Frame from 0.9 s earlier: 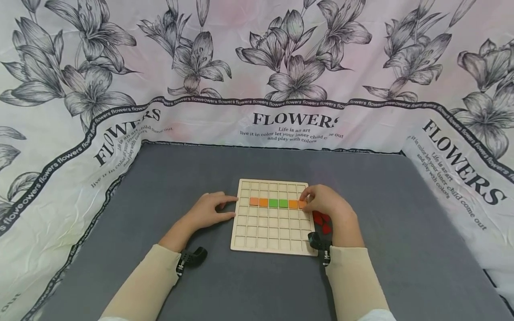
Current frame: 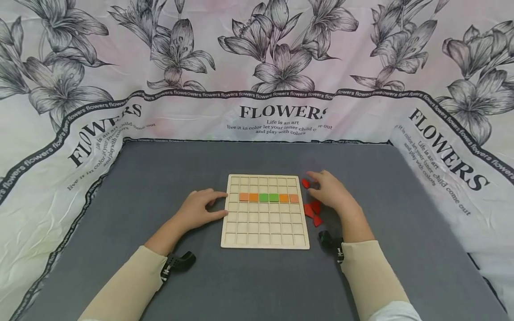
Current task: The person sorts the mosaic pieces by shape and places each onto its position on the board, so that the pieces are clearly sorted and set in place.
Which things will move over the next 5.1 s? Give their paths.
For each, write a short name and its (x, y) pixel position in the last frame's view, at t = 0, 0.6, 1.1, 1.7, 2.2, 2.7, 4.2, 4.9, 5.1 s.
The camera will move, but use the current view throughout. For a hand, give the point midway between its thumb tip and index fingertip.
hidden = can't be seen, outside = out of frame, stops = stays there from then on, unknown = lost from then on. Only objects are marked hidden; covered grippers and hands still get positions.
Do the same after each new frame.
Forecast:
red quarter-circle tile: (305, 183) (307, 184) (311, 175) (296, 192) (296, 209) stops
red quarter-circle tile: (316, 206) (316, 206) (316, 206) (316, 206) hidden hidden (316, 205) (325, 197) (324, 195)
right hand: (311, 181) (313, 186) (316, 176) (302, 195) (302, 212) (300, 211) (319, 208) (327, 194) (329, 197)

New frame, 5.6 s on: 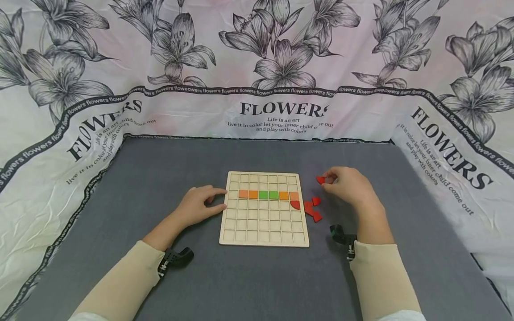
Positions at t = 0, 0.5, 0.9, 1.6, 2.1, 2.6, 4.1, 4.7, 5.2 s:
red quarter-circle tile: (320, 180) (292, 188) (285, 202) stops
red quarter-circle tile: (316, 201) hidden hidden hidden hidden (315, 202) (274, 204) stops
right hand: (327, 183) (299, 191) (291, 205) (292, 209) (306, 193) (316, 202) (280, 205) (284, 205) (310, 205)

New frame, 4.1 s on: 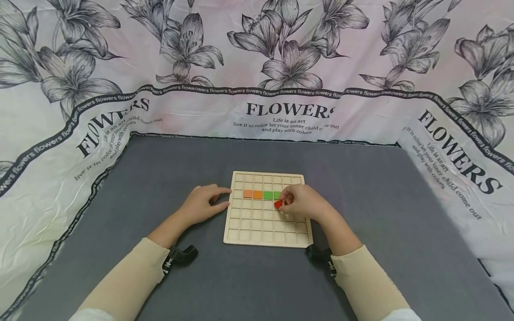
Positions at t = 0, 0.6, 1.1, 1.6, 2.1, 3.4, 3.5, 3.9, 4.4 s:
red quarter-circle tile: (314, 211) (314, 211) (314, 211) (314, 200) (312, 196) (311, 181) (307, 178) (281, 187) (268, 205)
right hand: (284, 206) (288, 205) (315, 206) (316, 204) (314, 198) (317, 183) (312, 181) (286, 190) (274, 207)

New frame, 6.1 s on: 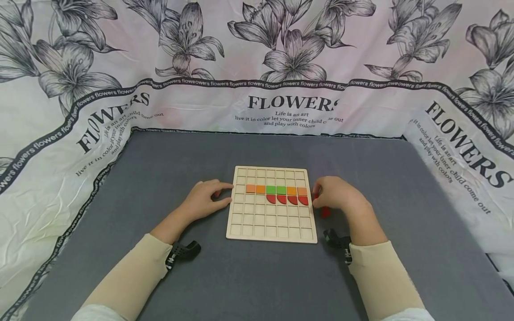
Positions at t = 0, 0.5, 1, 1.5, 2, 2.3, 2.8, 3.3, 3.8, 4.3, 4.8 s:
red quarter-circle tile: (316, 196) (290, 178) (262, 198) (261, 200) (261, 198) (260, 198) (260, 198) (260, 198) (260, 198) hidden hidden
red quarter-circle tile: (325, 212) (325, 212) (325, 212) (325, 212) (325, 212) (325, 212) (322, 201) (320, 189) (273, 186) (250, 199) (248, 199)
right hand: (318, 199) (296, 182) (269, 199) (267, 201) (268, 199) (296, 191) (329, 215) (326, 196) (278, 188) (255, 202) (254, 201)

